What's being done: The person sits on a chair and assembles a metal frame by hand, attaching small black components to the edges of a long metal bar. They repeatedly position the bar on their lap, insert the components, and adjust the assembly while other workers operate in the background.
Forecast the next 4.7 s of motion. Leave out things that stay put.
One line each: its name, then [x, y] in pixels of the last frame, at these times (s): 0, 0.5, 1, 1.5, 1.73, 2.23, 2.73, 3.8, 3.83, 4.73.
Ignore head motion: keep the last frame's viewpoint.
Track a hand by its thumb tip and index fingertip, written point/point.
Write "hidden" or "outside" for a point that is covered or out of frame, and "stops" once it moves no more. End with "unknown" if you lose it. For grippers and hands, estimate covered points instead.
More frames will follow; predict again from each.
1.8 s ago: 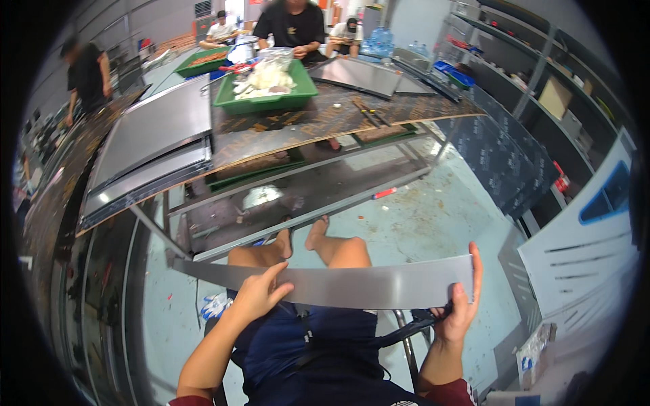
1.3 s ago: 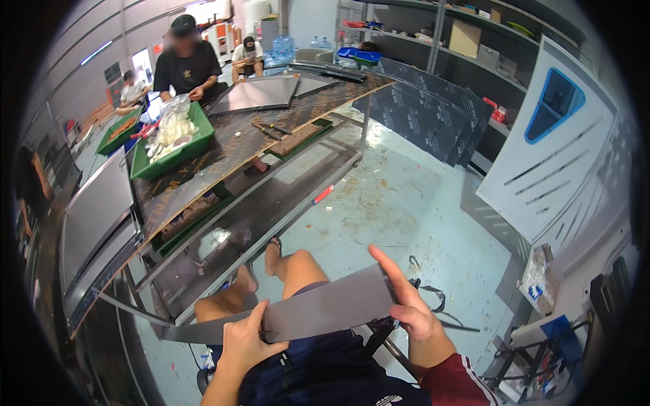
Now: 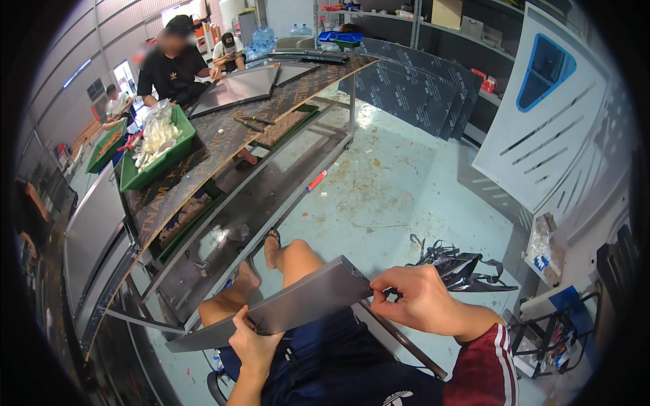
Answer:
long gray metal panel: [269, 315] [267, 315] [266, 317] [259, 317] [259, 318] [260, 322] [234, 337] [230, 345] [231, 344] [219, 337]
bunch of black film strips: [447, 272] [445, 274] [440, 271] [425, 258] [421, 254] [394, 258] [402, 270] [360, 298] [363, 290] hidden
left hand: [286, 320]/[244, 308] [285, 321]/[244, 309] [284, 321]/[245, 309] [282, 319]/[242, 309] [284, 319]/[244, 309] [282, 319]/[245, 312] [286, 319]/[259, 311] [301, 327]/[273, 319] [299, 324]/[274, 318] [290, 303]/[277, 288]
right hand: [378, 298]/[376, 289] [376, 300]/[377, 290] [381, 298]/[382, 291] [348, 274]/[349, 265] [343, 274]/[351, 265] [347, 274]/[355, 266] [356, 263]/[360, 257] [368, 273]/[365, 264] [371, 270]/[368, 261] [357, 241]/[361, 233]

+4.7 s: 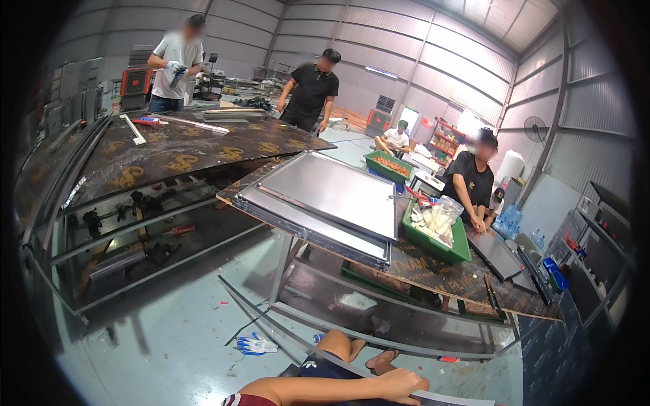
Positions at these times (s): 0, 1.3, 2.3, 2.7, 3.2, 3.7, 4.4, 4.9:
left hand: [416, 405]/[421, 392] [415, 404]/[406, 392] [417, 400]/[407, 387] [414, 399]/[404, 386] [414, 404]/[399, 389] [413, 399]/[404, 387] [412, 404]/[398, 388] [411, 403]/[398, 389]

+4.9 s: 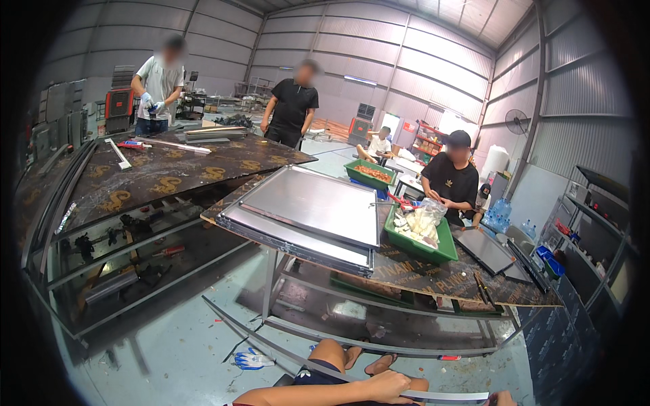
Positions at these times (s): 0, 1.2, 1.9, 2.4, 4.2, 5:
long gray metal panel: [335, 375] [378, 387] [385, 391] [367, 394] [301, 366] [361, 404]
left hand: [409, 404]/[395, 392] [396, 405]/[386, 394] [390, 403]/[382, 392] outside/[376, 395] outside/[399, 396] outside
right hand: [485, 402]/[491, 399] outside/[480, 404] [478, 399]/[477, 398] [483, 398]/[476, 396] unknown

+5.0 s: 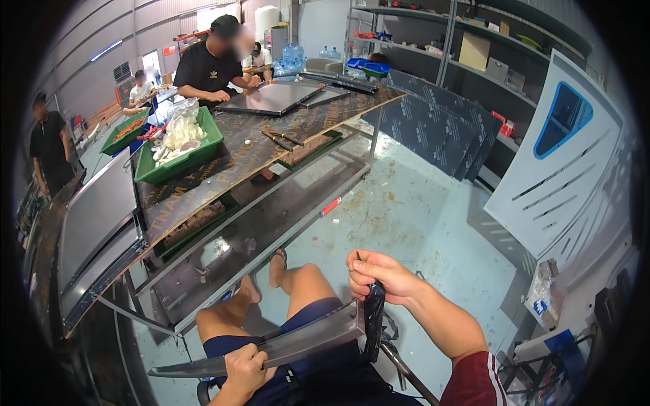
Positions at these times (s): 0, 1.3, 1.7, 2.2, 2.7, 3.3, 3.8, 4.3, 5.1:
bunch of black film strips: [374, 310] [391, 295] [403, 325] [391, 353] [331, 386] [224, 348] [234, 353] [280, 320] [429, 338]
left hand: [276, 362]/[262, 363] [281, 369]/[272, 370] [293, 376]/[269, 370] [248, 376]/[239, 375] outside/[263, 381] [177, 328]/[188, 326] [183, 337]/[207, 355] [246, 350]/[249, 349] [315, 379]/[283, 360]
right hand: [353, 261]/[354, 271] [332, 271]/[335, 275] [397, 285]/[388, 294] [386, 334]/[386, 338] [425, 327]/[416, 371] [266, 370]/[247, 340] [240, 349]/[232, 332] [252, 322]/[259, 297] [411, 340]/[419, 321]

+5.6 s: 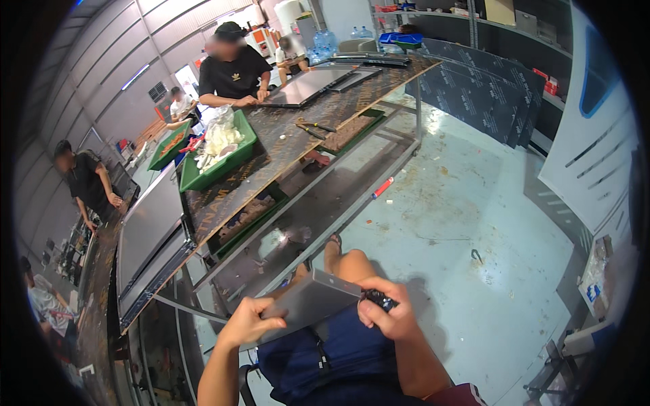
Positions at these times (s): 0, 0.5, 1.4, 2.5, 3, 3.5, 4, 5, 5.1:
long gray metal panel: [284, 310] [284, 304] [284, 297] [246, 284] [223, 275] [126, 258] hidden [277, 349] [281, 345]
bunch of black film strips: [380, 299] [362, 307] [380, 293] [323, 347] [288, 343] [299, 322] [277, 315] [400, 272] [400, 270]
left hand: [288, 326]/[281, 319] [281, 301]/[284, 302] [292, 302]/[279, 297] [235, 275]/[250, 279] [208, 258]/[224, 264] [92, 250]/[111, 257] unknown
right hand: [356, 306]/[350, 285] [333, 304]/[337, 294] [355, 283]/[359, 282] [313, 359]/[314, 351] [276, 353]/[277, 343] [285, 325]/[291, 330] [266, 324]/[261, 314] [390, 290]/[395, 276] [396, 289]/[402, 274]

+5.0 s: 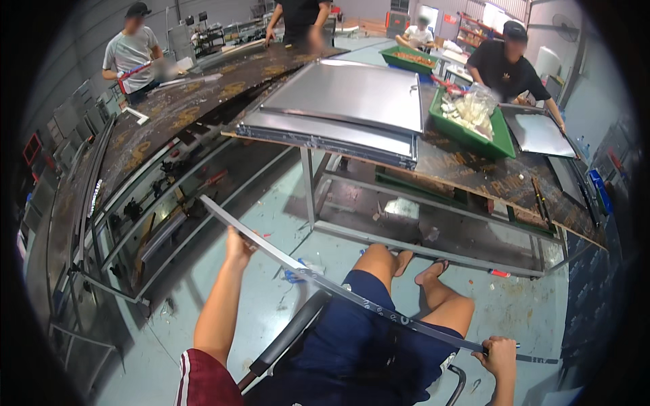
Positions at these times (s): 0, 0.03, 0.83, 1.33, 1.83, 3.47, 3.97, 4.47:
long gray metal panel: [350, 296] [354, 295] [348, 298] [350, 296] [338, 314] [404, 337] [410, 333] [362, 319]
bunch of black film strips: [490, 351] [489, 350] [478, 358] [478, 354] [477, 353] hidden hidden [480, 390]
left hand: [223, 220]/[241, 224] [239, 225]/[256, 229] [304, 273]/[307, 267] [301, 271]/[308, 263] [339, 299]/[342, 294] [380, 343]/[405, 321] [366, 326]/[395, 306] [277, 249]/[307, 241]
right hand: [471, 354]/[484, 350] [472, 356]/[486, 353] [459, 368]/[470, 362] stops

